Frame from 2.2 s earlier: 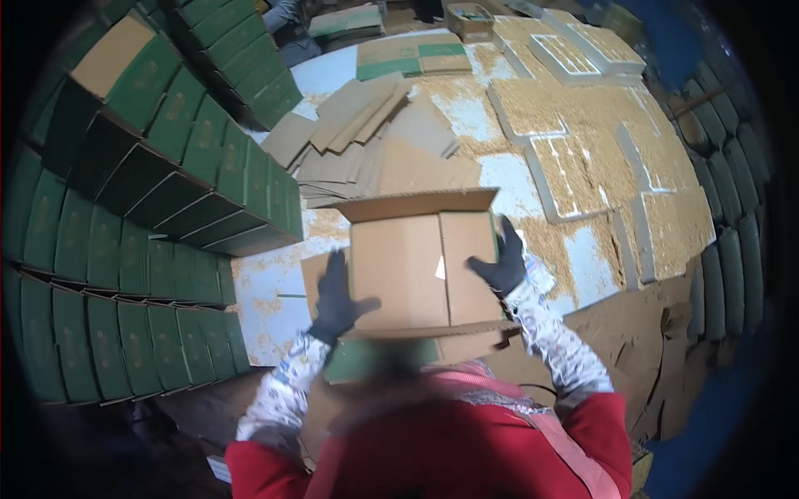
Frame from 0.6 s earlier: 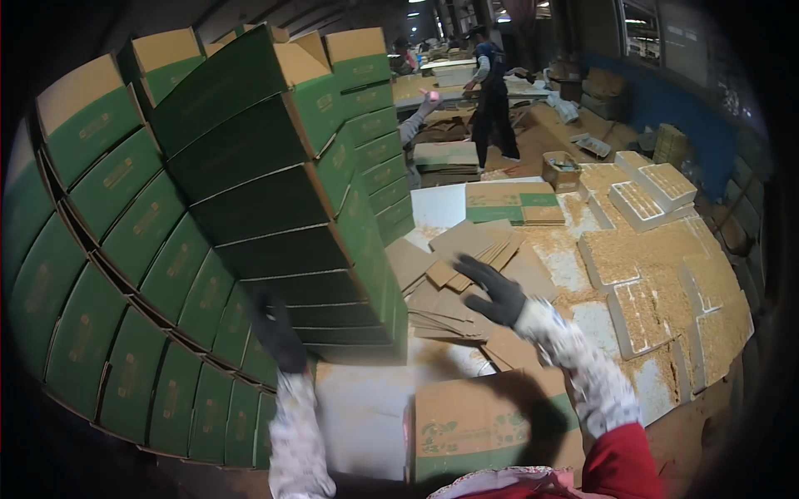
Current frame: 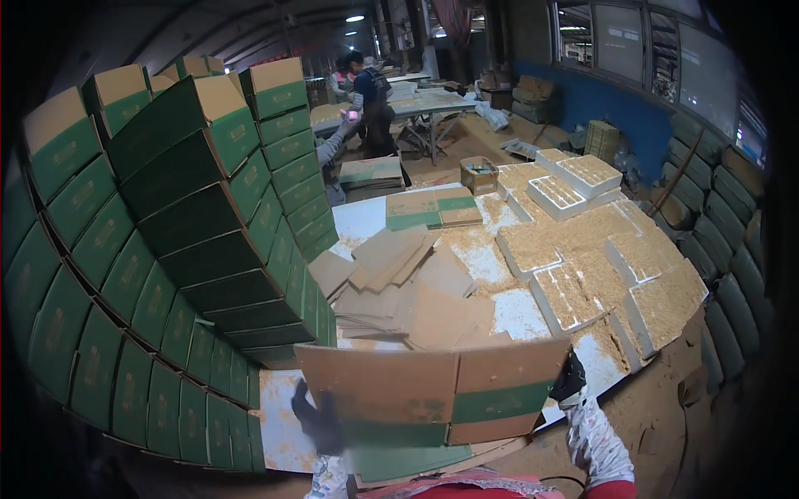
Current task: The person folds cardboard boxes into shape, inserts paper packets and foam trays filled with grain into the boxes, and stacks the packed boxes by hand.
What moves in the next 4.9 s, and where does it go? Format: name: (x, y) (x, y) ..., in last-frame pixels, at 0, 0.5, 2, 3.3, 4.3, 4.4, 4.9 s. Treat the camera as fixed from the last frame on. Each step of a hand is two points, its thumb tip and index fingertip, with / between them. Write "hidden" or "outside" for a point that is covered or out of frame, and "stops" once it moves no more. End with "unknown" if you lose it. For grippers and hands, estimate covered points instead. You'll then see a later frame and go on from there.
green and brown cardboard box: (431, 397) (457, 409) (433, 379) (450, 375) (470, 366) stops
white foam tray of grain: (568, 297) (568, 297) (568, 297) (542, 286) (472, 374) (471, 381) (459, 382)
left hand: (328, 393)/(317, 390) (410, 447)/(403, 431) (423, 469)/(427, 460) (384, 369)/(388, 348) (397, 341)/(387, 318) (386, 322)/(379, 312) (383, 314)/(372, 310)
right hand: (557, 354)/(537, 351) (461, 373)/(440, 331) (442, 422)/(436, 416) (581, 301)/(565, 301) (522, 388)/(526, 351) (520, 399)/(520, 380) (566, 343)/(566, 335)

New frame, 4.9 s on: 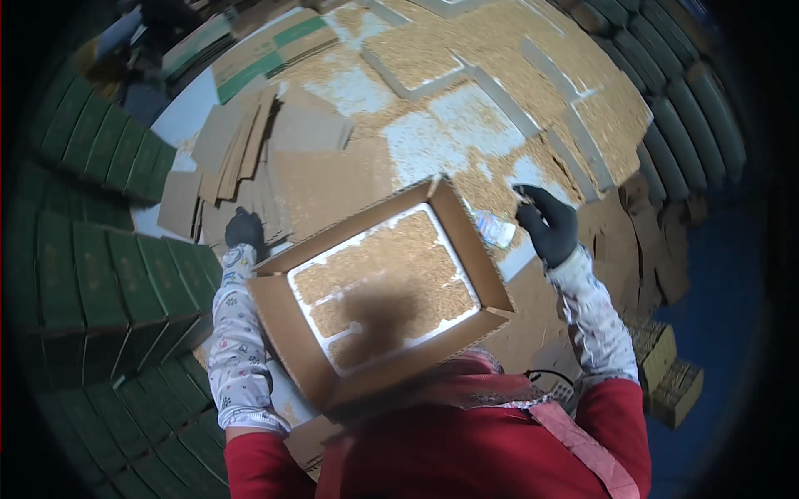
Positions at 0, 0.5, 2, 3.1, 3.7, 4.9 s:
green and brown cardboard box: (381, 297) (381, 297) (383, 300) (61, 148) hidden hidden
green and brown cardboard box: (370, 378) (370, 378) (370, 378) (370, 378) (370, 378) (413, 280)
brown cardboard sheet: (260, 212) (211, 215) (373, 300) hidden hidden hidden
small white paper packet: (492, 228) (448, 214) (405, 280) hidden hidden hidden
left hand: (258, 214)/(245, 215) (186, 243)/(177, 234) (331, 388)/(333, 339) unknown
right hand: (519, 211)/(516, 195) (447, 224)/(458, 210) (448, 294)/(434, 289) (250, 68)/(239, 50) unknown

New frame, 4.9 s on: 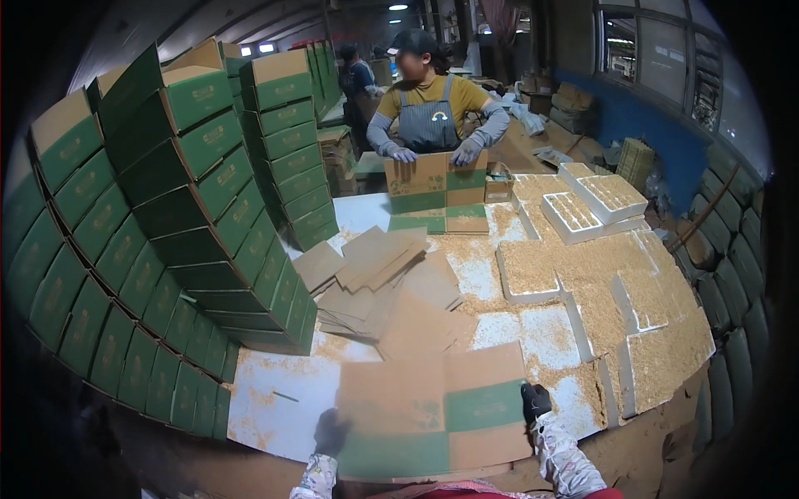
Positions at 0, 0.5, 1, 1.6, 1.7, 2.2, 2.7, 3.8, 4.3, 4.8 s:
green and brown cardboard box: (434, 412) (462, 430) (446, 434) (406, 436) (417, 441) (446, 397) (461, 394) (438, 409) (444, 399) (445, 396)
white foam tray of grain: (668, 364) (668, 364) (668, 364) (668, 364) (668, 364) (668, 364) (666, 369) (454, 351) (449, 391) (434, 400)
left hand: (348, 420)/(334, 412) (458, 425)/(450, 395) outside/(400, 454) (364, 417)/(340, 374) (423, 451)/(415, 411) (383, 463)/(391, 454) (371, 376)/(381, 361) (374, 341)/(400, 339) (382, 380)/(390, 348) (376, 306)/(367, 296)
right hand: (522, 388)/(524, 395) (463, 421)/(441, 400) (496, 346)/(477, 319) (416, 389)/(413, 372) (462, 357)/(470, 335) (455, 456)/(448, 447) (646, 400)/(640, 402) (518, 402)/(526, 365) (502, 427)/(502, 404) (485, 414)/(485, 401)

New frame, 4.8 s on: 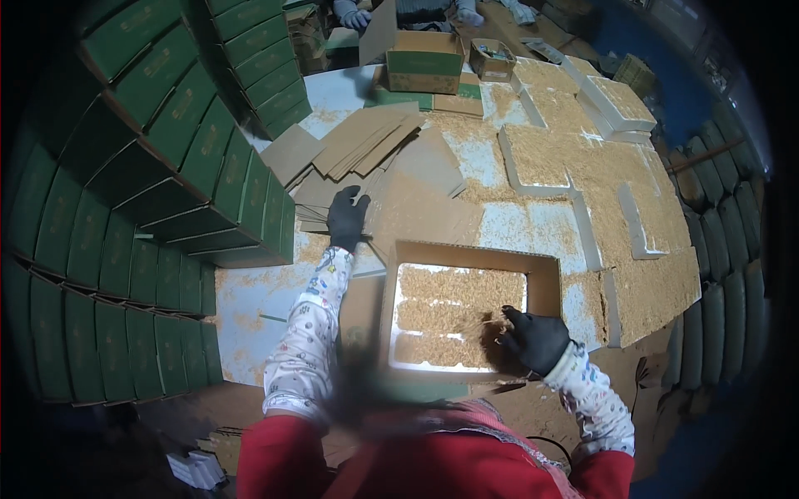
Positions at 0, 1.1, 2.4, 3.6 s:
brown cardboard sheet: (418, 215) (486, 283) (462, 317) (463, 315)
small white paper packet: hidden (523, 278) hidden (537, 291)
left hand: (372, 197)/(360, 185) (398, 347)/(413, 340) (417, 357)/(414, 348) (419, 356)/(421, 343)
right hand: (517, 338)/(516, 323) (530, 279)/(534, 278) (539, 300)/(545, 300) (540, 294)/(543, 293)

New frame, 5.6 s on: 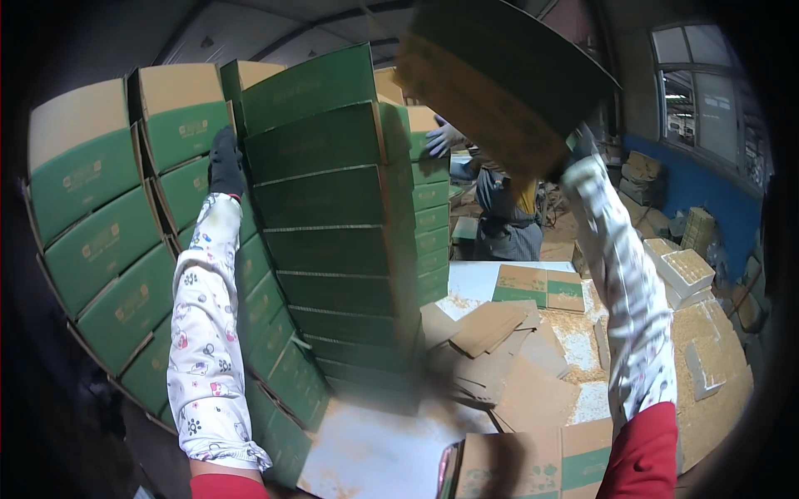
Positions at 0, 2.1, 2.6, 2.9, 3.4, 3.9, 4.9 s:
green and brown cardboard box: (499, 87) hidden (311, 70) (311, 70) (311, 70) (311, 70) hidden
green and brown cardboard box: (537, 464) (537, 464) (577, 458) (587, 452) (628, 447) (613, 431) (610, 436)
left hand: (227, 131)/(230, 125) (412, 492)/(423, 479) (480, 488)/(464, 469) (492, 468)/(476, 471) (614, 467)/(612, 446) (602, 469)/(593, 433) (544, 496)/(554, 488)
right hand: (533, 117)/(527, 108) (518, 400)/(516, 382) (627, 448)/(632, 441) (646, 424)/(635, 430) (613, 458)/(589, 444) (645, 399)/(637, 388) (617, 451)/(608, 441)

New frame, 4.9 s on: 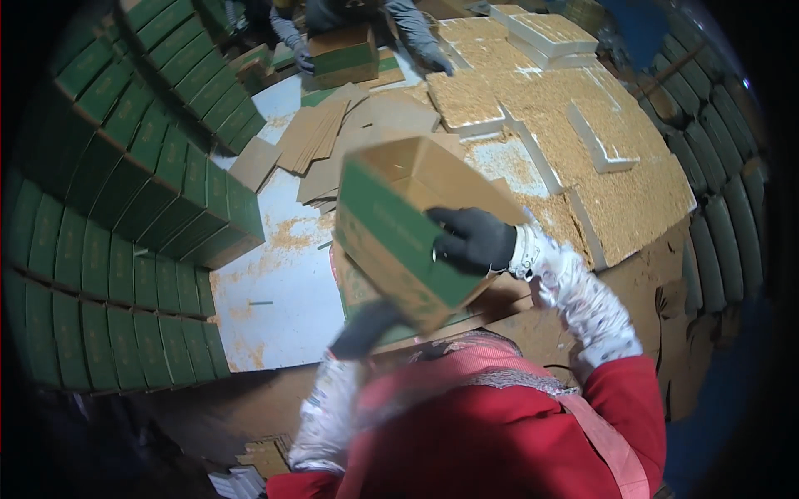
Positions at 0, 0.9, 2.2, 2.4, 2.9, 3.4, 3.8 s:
green and brown cardboard box: (424, 231) (423, 227) (454, 225) stops
white foam tray of grain: (630, 215) (596, 242) (452, 234) (456, 245) (423, 259) (423, 259) hidden
brown cardboard sheet: hidden hidden (326, 173) (341, 168) (356, 162) (438, 157) (448, 213)
small white paper packet: hidden (519, 226) hidden hidden (520, 227) (522, 199) (427, 212)
left hand: (384, 313)/(397, 301) (342, 226)/(349, 210) (360, 182)/(348, 171) (372, 179)/(346, 169) (342, 182)/(330, 180) (438, 183)/(428, 183) (469, 270)/(476, 264)
right hand: (447, 252)/(434, 235) (613, 279)/(607, 271) (508, 245)/(512, 197) (513, 255)/(524, 228) (534, 229)/(538, 221) (523, 193)/(527, 205) (451, 224)/(453, 221)

